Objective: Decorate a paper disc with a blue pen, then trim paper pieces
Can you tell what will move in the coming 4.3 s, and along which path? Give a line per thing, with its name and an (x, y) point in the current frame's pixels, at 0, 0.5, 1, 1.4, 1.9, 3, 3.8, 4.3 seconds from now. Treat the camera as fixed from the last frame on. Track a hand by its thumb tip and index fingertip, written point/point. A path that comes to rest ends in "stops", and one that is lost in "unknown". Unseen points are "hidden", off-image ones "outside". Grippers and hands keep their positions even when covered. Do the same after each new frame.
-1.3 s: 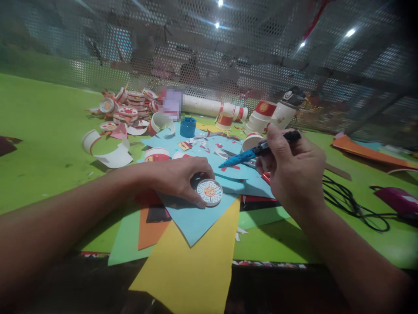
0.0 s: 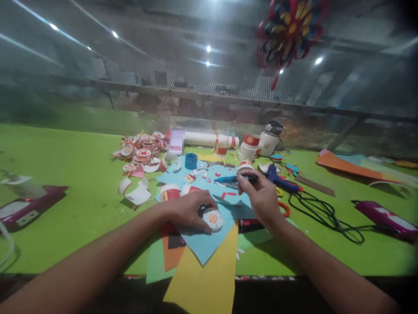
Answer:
blue pen with black end: (236, 179) (206, 148) (199, 152) stops
decorated white paper disc: (213, 219) (212, 219) (213, 218) (213, 216) (213, 216) (216, 199) (216, 186) (211, 186)
left hand: (213, 235)/(217, 212) (212, 238)/(215, 210) (213, 237)/(214, 211) (213, 235)/(216, 208) (213, 229)/(218, 211) (216, 210)/(220, 192) (213, 196)/(217, 174) (212, 196)/(217, 175)
right hand: (239, 176)/(240, 176) (206, 141)/(206, 142) (194, 146)/(197, 146) (219, 163)/(221, 167) (234, 170)/(233, 171) (225, 179)/(231, 192) (221, 181)/(221, 190) (222, 181)/(219, 191)

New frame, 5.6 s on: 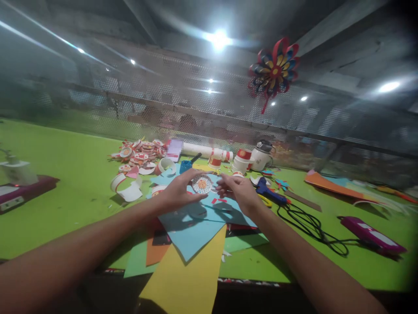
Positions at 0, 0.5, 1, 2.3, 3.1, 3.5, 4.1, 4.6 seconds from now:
decorated white paper disc: (202, 185) (204, 192) (208, 193) (208, 196) (196, 189) (198, 191) (193, 180) (177, 165)
left hand: (205, 195)/(209, 174) (205, 203)/(211, 182) (208, 208)/(216, 184) (210, 209)/(216, 188) (190, 195)/(204, 185) (194, 198)/(204, 180) (191, 182)/(198, 167) (176, 164)/(180, 161)
right hand: (220, 173)/(218, 184) (219, 178)/(218, 176) (218, 187)/(214, 193) (215, 195)/(211, 191) (219, 195)/(219, 191) (219, 196)/(219, 192) (220, 196)/(220, 192) (246, 190)/(248, 185)

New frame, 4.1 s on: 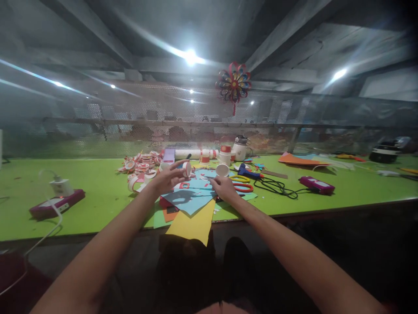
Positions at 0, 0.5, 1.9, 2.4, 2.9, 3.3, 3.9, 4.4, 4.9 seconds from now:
decorated white paper disc: (187, 169) (175, 162) (171, 164) (183, 163) (181, 162) (188, 163) (189, 172) (195, 176) (199, 176)
red and yellow handled scissors: (238, 183) (238, 183) (240, 174) (226, 190) (221, 196) (218, 216) (218, 224) (235, 194) (226, 185)
left hand: (185, 170)/(189, 161) (173, 161)/(176, 159) (174, 165)/(173, 159) (181, 159)/(187, 157) (179, 158)/(187, 155) (186, 167)/(195, 157) (185, 180)/(196, 165) (197, 182)/(205, 166) (201, 184)/(208, 171)
right hand: (209, 179)/(209, 177) (229, 173)/(230, 170) (229, 172)/(228, 169) (218, 183)/(214, 190) (208, 188)/(216, 201) (209, 203)/(207, 218) (206, 229)/(209, 233) (217, 194)/(222, 191) unknown

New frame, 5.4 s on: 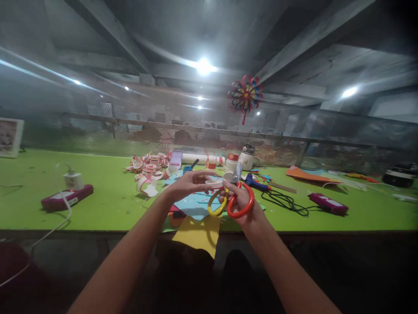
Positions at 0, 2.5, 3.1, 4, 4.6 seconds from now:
red and yellow handled scissors: (233, 188) (231, 201) (238, 195) (236, 191) (234, 190)
left hand: (213, 188)/(218, 176) (204, 176)/(209, 169) (208, 192)/(212, 171) (211, 195)/(219, 177) (213, 199)/(220, 179)
right hand: (221, 180)/(226, 182) (219, 191)/(222, 198) (225, 183)/(226, 185) (221, 186)/(226, 181) (221, 187)/(224, 182)

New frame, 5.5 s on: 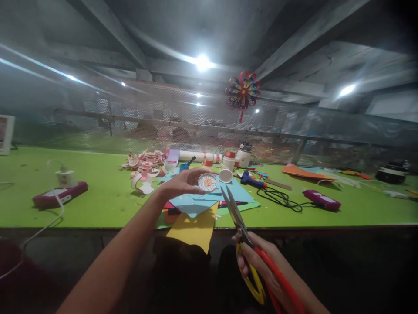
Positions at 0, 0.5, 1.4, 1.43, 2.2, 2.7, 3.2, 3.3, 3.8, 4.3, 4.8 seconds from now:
red and yellow handled scissors: (248, 243) (242, 250) (234, 248) stops
left hand: (204, 194)/(212, 174) (205, 194)/(213, 175) (205, 191)/(207, 178) (206, 190)/(207, 178) (206, 186)/(214, 177) (205, 191)/(214, 179) (208, 188)/(217, 179) (207, 188)/(216, 179) stops
right hand: (242, 241)/(234, 243) (235, 251)/(228, 253) (221, 249)/(224, 243) (221, 249)/(223, 243) (223, 242)/(223, 234) stops

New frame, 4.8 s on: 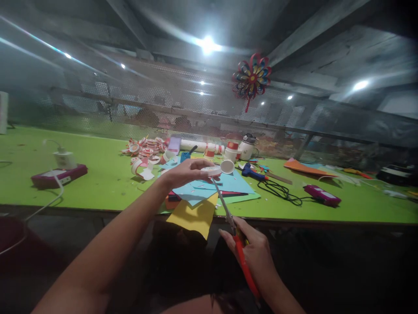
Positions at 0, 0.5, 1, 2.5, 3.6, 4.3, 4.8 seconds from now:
right hand: (224, 231)/(224, 221) (227, 230)/(225, 221) (227, 230)/(223, 222) (229, 230)/(221, 227) (228, 231)/(221, 227) (227, 229)/(219, 227) (230, 230)/(225, 236)

